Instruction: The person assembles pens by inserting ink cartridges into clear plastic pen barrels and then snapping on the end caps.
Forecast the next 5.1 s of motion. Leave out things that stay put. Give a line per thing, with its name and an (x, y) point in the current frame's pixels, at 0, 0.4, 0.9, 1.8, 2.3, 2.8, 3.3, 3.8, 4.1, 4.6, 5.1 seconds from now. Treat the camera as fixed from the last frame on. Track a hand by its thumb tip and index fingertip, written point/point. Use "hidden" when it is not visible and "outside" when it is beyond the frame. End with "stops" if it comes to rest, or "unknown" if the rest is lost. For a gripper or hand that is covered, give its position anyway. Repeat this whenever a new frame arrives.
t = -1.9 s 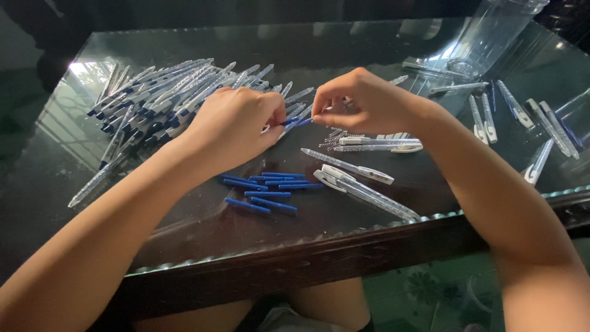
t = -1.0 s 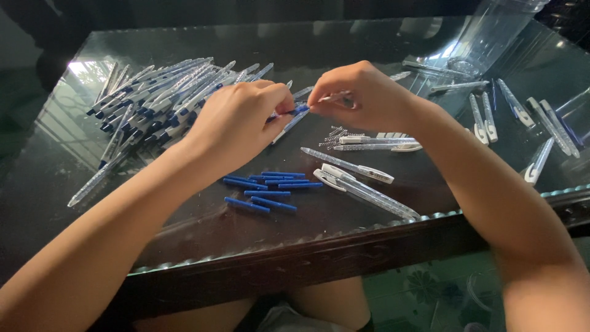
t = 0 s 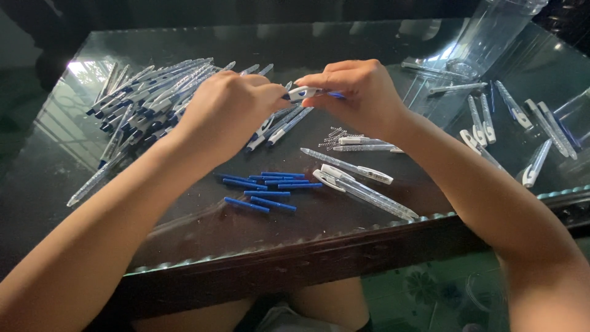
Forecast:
clear pen barrel with white clip: (457, 88) (457, 88) (457, 88) (377, 102) (366, 99) (341, 96) (330, 99) (344, 104) (372, 64) (379, 78) (376, 76)
blue end cap: (282, 174) (282, 174) (282, 174) (282, 174) (282, 174) (282, 174) (282, 174) (282, 174) (282, 174) (287, 163) (280, 113)
small metal spring: hidden hidden hidden (363, 125) (351, 113) (322, 130) (306, 97) hidden hidden hidden hidden
left hand: (283, 105)/(257, 115) (295, 105)/(268, 109) (174, 103)/(185, 97) (277, 106)/(259, 115) (270, 119)/(275, 125) (319, 137)/(304, 129) (298, 92)/(292, 98) (322, 112)/(296, 107) (293, 161)/(281, 159) (280, 166)/(274, 161) (266, 126)/(282, 104)
right hand: (304, 105)/(296, 87) (304, 108)/(296, 89) (389, 63)/(389, 62) (366, 124)/(358, 121) (360, 113)/(359, 117) (328, 130)/(325, 125) (328, 104)/(306, 98) (317, 118)/(306, 114) (340, 77)/(366, 78) (364, 87)/(367, 86) (354, 96)/(346, 97)

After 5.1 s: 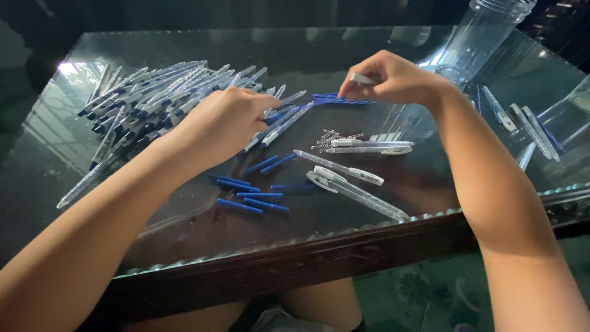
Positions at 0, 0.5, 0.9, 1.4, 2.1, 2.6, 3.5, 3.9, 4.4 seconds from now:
clear pen barrel with white clip: (368, 79) (365, 79) (353, 80) (353, 77) (339, 90) (319, 98) (328, 88) (326, 90) (314, 96)
thin blue ink cartridge: (318, 102) (314, 105) (302, 97) (290, 75) (298, 85) hidden hidden hidden hidden
blue end cap: (275, 114) (277, 117) (262, 100) (238, 73) (248, 81) (280, 102) (287, 88) hidden hidden
left hand: (261, 128)/(277, 106) (262, 123)/(281, 111) (270, 99)/(279, 99) (268, 70)/(248, 84) (277, 79)/(259, 84) (291, 119)/(297, 66) (283, 86)/(272, 91) (289, 86)/(283, 119) (310, 103)/(292, 103)
right hand: (347, 99)/(339, 100) (345, 97)/(336, 100) (328, 95)/(323, 96) (345, 89)/(321, 80) (334, 109)/(310, 97) (309, 111)/(294, 71) (309, 100)/(309, 82) (308, 103)/(308, 88) (305, 108)/(301, 94)

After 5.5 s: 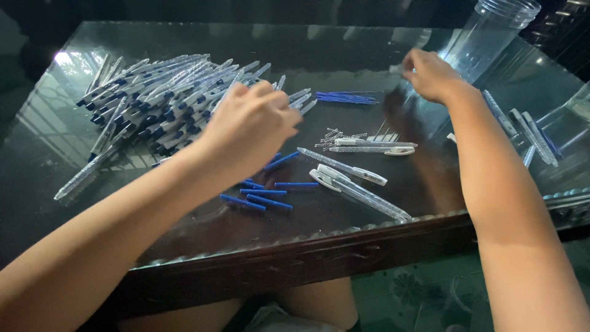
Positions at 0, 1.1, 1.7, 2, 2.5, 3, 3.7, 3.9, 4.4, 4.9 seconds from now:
clear pen barrel with white clip: (406, 71) (339, 93) (324, 105) (331, 94) (326, 105) (331, 106) (327, 113) (342, 83) (368, 82) (370, 77)
small metal spring: hidden (334, 119) (316, 127) (321, 120) (308, 116) hidden hidden hidden hidden hidden
left hand: (290, 130)/(292, 125) (309, 146)/(296, 135) (317, 136)/(303, 129) (313, 129)/(307, 129) (300, 125)/(296, 136) (280, 108)/(273, 117) (290, 113)/(288, 124) (311, 95)/(278, 114) (265, 154)/(253, 151) (277, 142)/(259, 142)
right hand: (404, 73)/(407, 70) (333, 104)/(333, 112) (316, 124)/(306, 122) (315, 114)/(318, 112) (308, 124)/(308, 122) (319, 122)/(317, 123) (314, 126)/(305, 121) (328, 90)/(332, 104) (360, 92)/(361, 85) (364, 84)/(364, 83)

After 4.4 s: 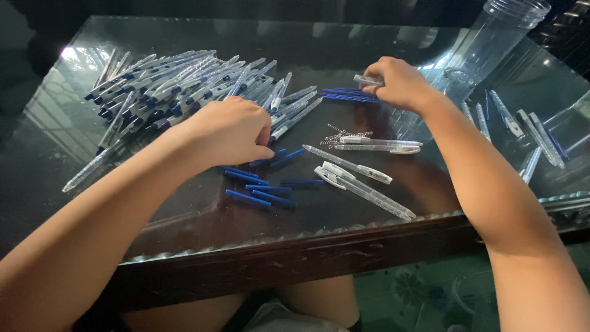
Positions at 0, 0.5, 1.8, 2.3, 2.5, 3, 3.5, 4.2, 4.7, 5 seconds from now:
clear pen barrel with white clip: (372, 81) (374, 76) (353, 87) (353, 89) (357, 84) (339, 97) (352, 75) (353, 72) (318, 91) (325, 96)
thin blue ink cartridge: hidden (348, 84) (310, 98) (309, 99) (313, 97) (313, 87) (312, 74) (305, 66) hidden hidden
blue end cap: (267, 158) hidden (286, 102) (282, 103) (280, 103) (275, 103) (265, 81) (257, 71) (283, 91) (285, 88)
left hand: (268, 152)/(256, 148) (280, 139)/(263, 139) (274, 105)/(296, 95) (258, 103)/(295, 93) (275, 96)/(299, 92) (292, 106)/(296, 109) (287, 76)/(284, 88) (275, 67)/(274, 78) (290, 96)/(297, 71) (294, 120)/(319, 71)
right hand: (364, 91)/(365, 84) (368, 82)/(368, 82) (337, 97)/(330, 101) (332, 101)/(325, 103) (336, 98)/(328, 99) (317, 116)/(306, 99) (341, 85)/(328, 89) (343, 85)/(328, 76) (325, 97)/(301, 70) (311, 107)/(307, 81)

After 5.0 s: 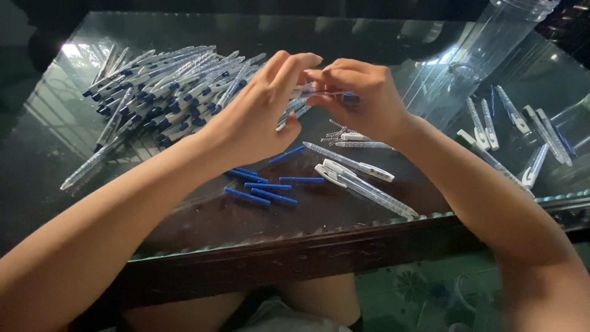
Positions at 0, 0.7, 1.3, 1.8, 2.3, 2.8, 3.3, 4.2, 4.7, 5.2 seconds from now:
clear pen barrel with white clip: (324, 91) (333, 74) (332, 77) (324, 81) (266, 58) hidden hidden hidden hidden hidden
clear pen barrel with white clip: hidden hidden hidden hidden hidden hidden (389, 33) (376, 90) (374, 108) (374, 102)
clear pen barrel with white clip: (365, 137) (365, 137) (365, 137) (365, 137) (365, 137) (365, 137) (365, 137) (365, 137) (379, 134) (376, 130)
left hand: (293, 116)/(318, 65) (287, 76)/(274, 78) (296, 73)/(291, 105) (295, 67)/(294, 117) (228, 55)/(230, 58) (243, 75)/(225, 73) (328, 129)/(314, 74) (302, 125)/(286, 110) (298, 119)/(289, 119) (306, 151)/(287, 137)
right hand: (310, 103)/(307, 76) (323, 85)/(324, 70) (323, 87)/(326, 75) (320, 88)/(325, 80) (356, 56)/(362, 34) (461, 98)/(462, 104) outside/(424, 2) (360, 118)/(364, 118) (364, 144)/(368, 135) (362, 137)/(367, 132)

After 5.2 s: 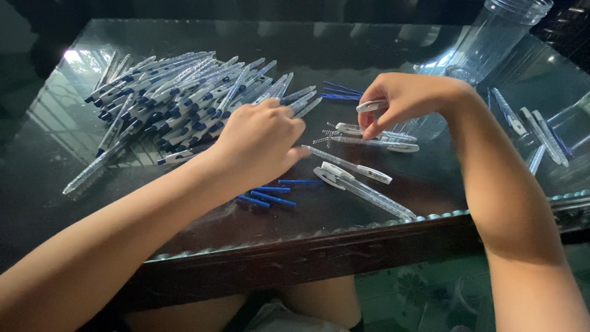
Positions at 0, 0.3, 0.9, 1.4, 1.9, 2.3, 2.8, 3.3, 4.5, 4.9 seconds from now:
clear pen barrel with white clip: (374, 105) (370, 83) (369, 88) (364, 99) (341, 104) (336, 105) (328, 113) (386, 58) (363, 76) (358, 84)
blue end cap: (292, 154) (293, 153) (283, 148) (281, 151) stops
small metal spring: hidden hidden hidden (338, 129) (319, 98) (318, 96) (312, 111) hidden hidden hidden
left hand: (307, 154)/(288, 140) (288, 160)/(279, 154) (271, 148)/(271, 144) (321, 133)/(311, 124) (310, 94)/(299, 104) (308, 97)/(303, 111) (319, 116)/(297, 111) (295, 133)/(272, 126) (265, 86)/(270, 102) (276, 87)/(279, 95)
right hand: (362, 140)/(367, 135) (353, 109)/(353, 105) (349, 111)/(358, 110) (342, 124)/(346, 130) (339, 115)/(325, 117) (335, 112)/(319, 116) (326, 117)/(310, 126) (356, 71)/(366, 68) (359, 71)/(339, 87) (355, 84)/(341, 100)

